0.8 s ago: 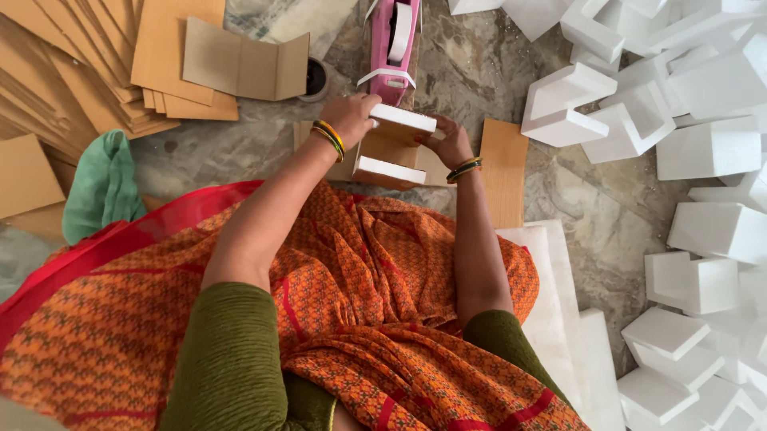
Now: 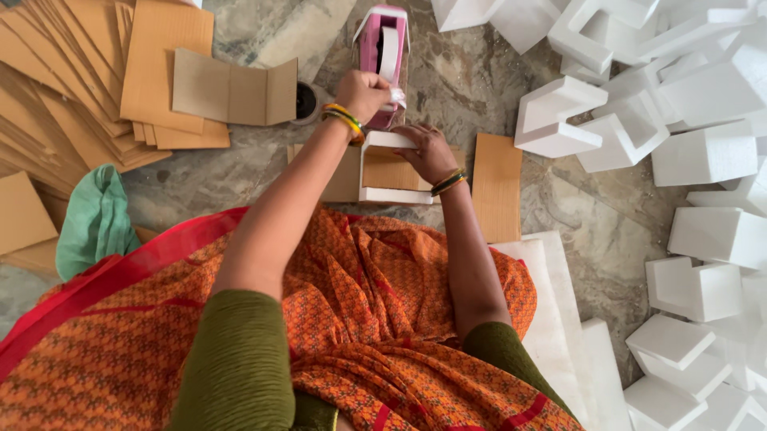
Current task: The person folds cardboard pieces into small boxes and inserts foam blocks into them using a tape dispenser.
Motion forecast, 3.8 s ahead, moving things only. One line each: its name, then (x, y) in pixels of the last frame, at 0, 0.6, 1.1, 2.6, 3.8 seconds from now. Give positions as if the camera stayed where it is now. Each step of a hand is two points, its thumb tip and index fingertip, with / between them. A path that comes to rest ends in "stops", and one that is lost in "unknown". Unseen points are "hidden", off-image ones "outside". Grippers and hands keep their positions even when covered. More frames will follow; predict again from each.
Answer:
strip of clear tape: (397, 96) (382, 142) (386, 134) hidden hidden
left hand: (389, 96)/(385, 97) (385, 162)/(356, 117) (381, 154)/(363, 103) (372, 150)/(363, 141) (363, 142)/(369, 126)
right hand: (397, 151)/(395, 129) (399, 150)/(398, 129) (403, 155)/(398, 131) (417, 157)/(431, 137) (394, 93)/(392, 95)

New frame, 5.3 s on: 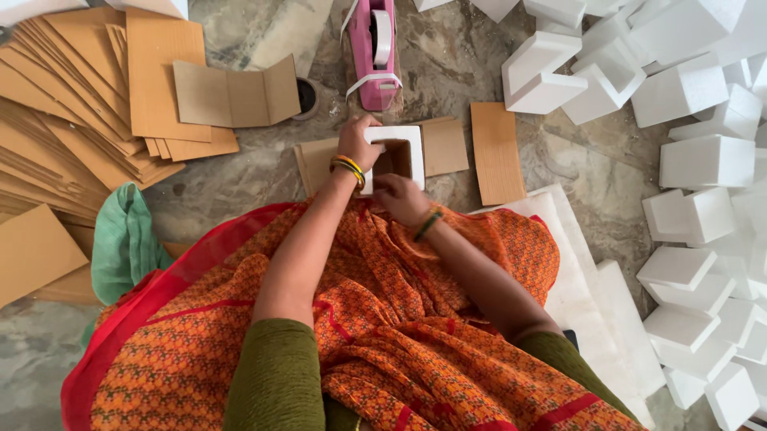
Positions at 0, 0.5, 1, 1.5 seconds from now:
cardboard box with white foam lining: (393, 158) (395, 163) (435, 152) (509, 177)
left hand: (379, 142)/(377, 127) (384, 149)/(378, 134) (415, 155)/(421, 141) (487, 184)/(498, 180)
right hand: (382, 187)/(379, 177) (390, 114)/(389, 115) (441, 117)/(437, 117) (530, 145)/(514, 134)

